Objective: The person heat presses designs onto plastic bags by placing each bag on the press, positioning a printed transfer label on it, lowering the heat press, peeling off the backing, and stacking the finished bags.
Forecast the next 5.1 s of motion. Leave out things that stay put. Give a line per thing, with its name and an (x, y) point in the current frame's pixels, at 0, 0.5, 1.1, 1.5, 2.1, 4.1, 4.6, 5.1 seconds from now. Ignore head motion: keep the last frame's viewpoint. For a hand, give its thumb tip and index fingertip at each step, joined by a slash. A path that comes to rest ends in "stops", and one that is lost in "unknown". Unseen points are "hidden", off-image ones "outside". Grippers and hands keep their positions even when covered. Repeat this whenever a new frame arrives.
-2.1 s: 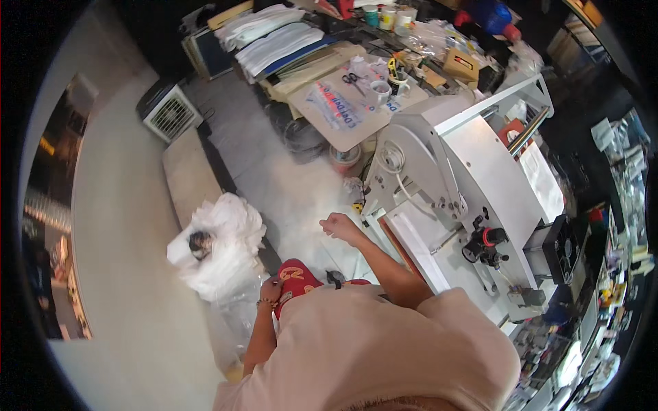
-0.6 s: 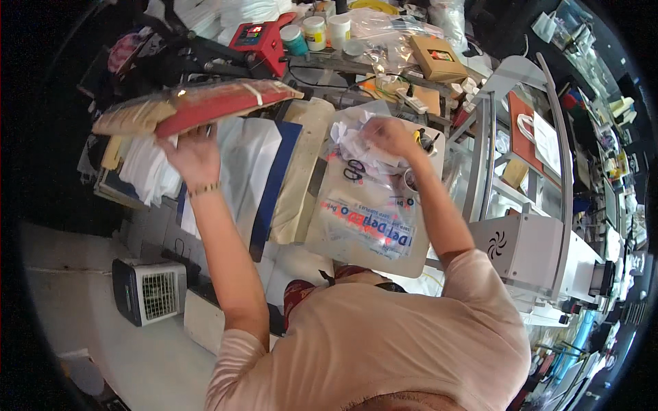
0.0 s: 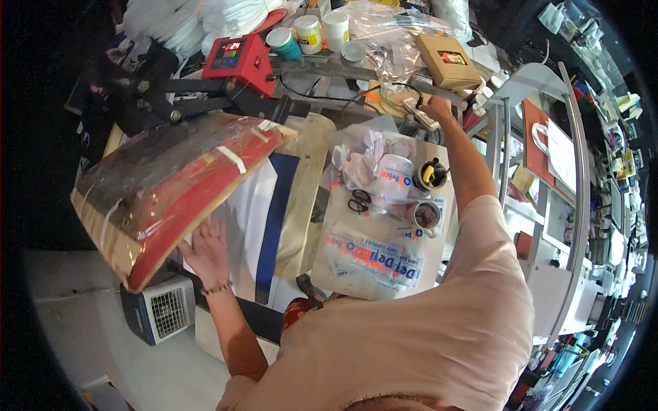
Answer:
white bag: (242, 231) (231, 241) (231, 236) (230, 235) (227, 229) (236, 221) stops
printed transfer film: (372, 257) (372, 257) (372, 257) (372, 257) (372, 257) (217, 219) (226, 216) (218, 223)
left hand: (172, 238)/(194, 214) (230, 252)/(227, 241) (247, 243)/(240, 232) (253, 243)/(245, 228) (220, 229)/(216, 220) unknown
right hand: (415, 108)/(425, 108) (401, 104)/(409, 105) (400, 85)/(399, 99) (417, 81)/(416, 90) (314, 177)/(319, 179) (217, 242)/(222, 221) (225, 240)/(233, 224) (220, 245)/(227, 231)

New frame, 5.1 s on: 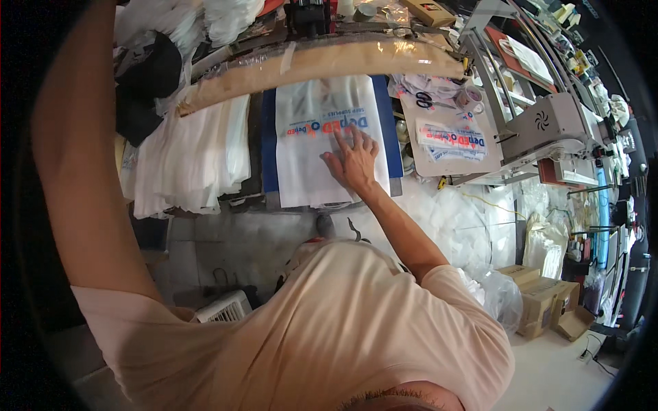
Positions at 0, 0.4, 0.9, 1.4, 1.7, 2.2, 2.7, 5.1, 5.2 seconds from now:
red heat press lid with lever: hidden (335, 139) (334, 134) (330, 131) (331, 131) (330, 132) (331, 131) hidden (310, 30)
right hand: (329, 155)/(337, 134) (372, 272)/(380, 265) (306, 226)/(322, 208) (302, 236)/(325, 216) (303, 240)/(325, 216) (304, 239)/(326, 216) (303, 238)/(326, 215) (346, 143)/(361, 118) (350, 143)/(365, 119)

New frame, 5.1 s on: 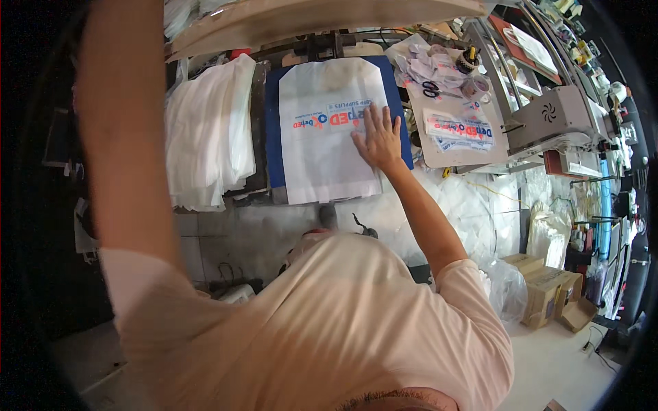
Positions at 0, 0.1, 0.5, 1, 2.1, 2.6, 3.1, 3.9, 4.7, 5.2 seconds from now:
red heat press lid with lever: hidden (318, 18) (318, 18) (318, 18) (318, 18) outside (351, 101) (337, 129) (343, 120) (353, 114)
right hand: (355, 134)/(369, 109) (358, 134)/(373, 110) (366, 128)/(373, 107) (385, 128)/(388, 116) (385, 129)/(387, 115) (386, 125)/(398, 110) (418, 123)/(412, 123) (322, 198)/(324, 190) (321, 200)/(328, 194) (316, 205)/(327, 201)

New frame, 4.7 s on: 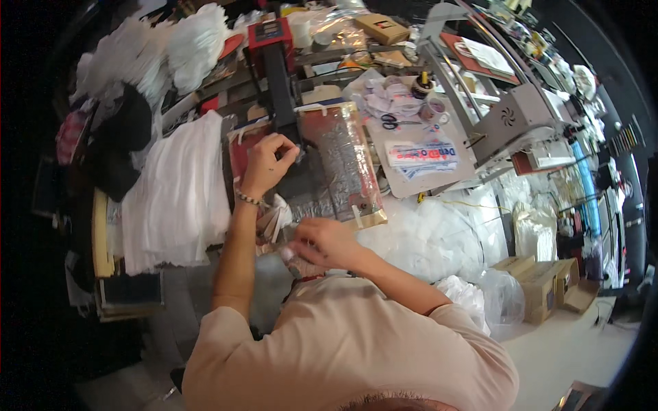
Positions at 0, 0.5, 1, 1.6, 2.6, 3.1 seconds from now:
right hand: (296, 247)/(303, 240) (293, 252)/(304, 246) (293, 251)/(304, 245) (293, 251)/(303, 245) (294, 251)/(304, 251) (295, 260)/(313, 259)

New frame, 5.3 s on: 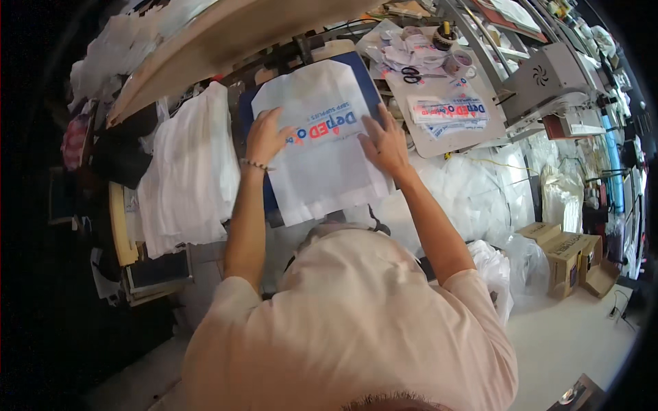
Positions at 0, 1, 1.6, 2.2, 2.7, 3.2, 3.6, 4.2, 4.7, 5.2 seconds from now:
white bag: (321, 142) (321, 142) (321, 142) (322, 145) (435, 152) (479, 204) (502, 285) (409, 329) (422, 328) (416, 309)
printed transfer film: (321, 127) (319, 130) (322, 126) (372, 218) hidden hidden hidden hidden hidden hidden
left hand: (300, 127)/(288, 107) (321, 147)/(321, 147) (340, 157)/(338, 155) (379, 227)/(382, 218) (375, 231)/(379, 221) (386, 232)/(389, 220) (375, 245)/(383, 235) (319, 254)/(331, 242) (292, 188)/(298, 178) (286, 191)/(287, 175)
right hand: (364, 138)/(367, 118) (374, 132)/(372, 120) (376, 132)/(373, 120) (372, 123)/(381, 125) (452, 153)/(458, 154) (466, 197)/(489, 184) (480, 284)/(497, 294) (407, 328)/(409, 337) (407, 331)/(411, 342) (404, 312)/(406, 327)

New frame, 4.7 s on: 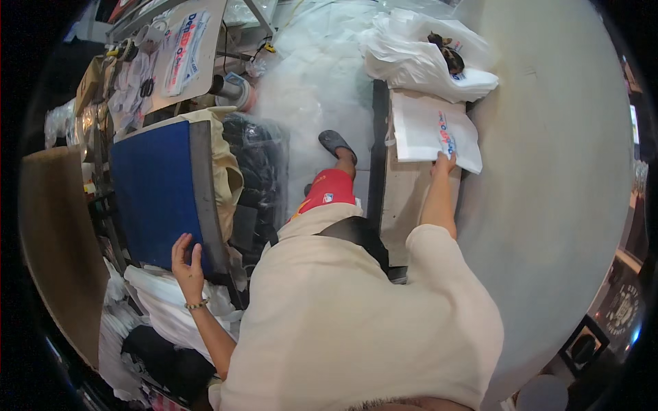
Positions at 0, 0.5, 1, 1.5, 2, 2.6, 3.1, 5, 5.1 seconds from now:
white bag: (434, 132) (410, 131) (390, 106) hidden hidden hidden hidden hidden hidden
white bag: (170, 306) (170, 306) (170, 306) (180, 334) (158, 265) (179, 204) (169, 199) (158, 205) (158, 205)
printed transfer film: (183, 51) (183, 51) (183, 51) (183, 51) (180, 57) (178, 60) (182, 57) (149, 204) (148, 207)
left hand: (198, 247)/(191, 238) (202, 252)/(191, 246) (178, 306)/(184, 323) (180, 307)/(184, 315) (165, 221)/(171, 227) (200, 247)/(199, 262) (190, 243)/(190, 255) unknown
right hand: (435, 150)/(452, 149) (415, 145)/(434, 148) (239, 67)/(234, 62) (200, 67)/(183, 66) (193, 76)/(185, 71) (189, 78)/(185, 69) (191, 75)/(187, 67) (170, 204)/(155, 206) (174, 206)/(165, 205)

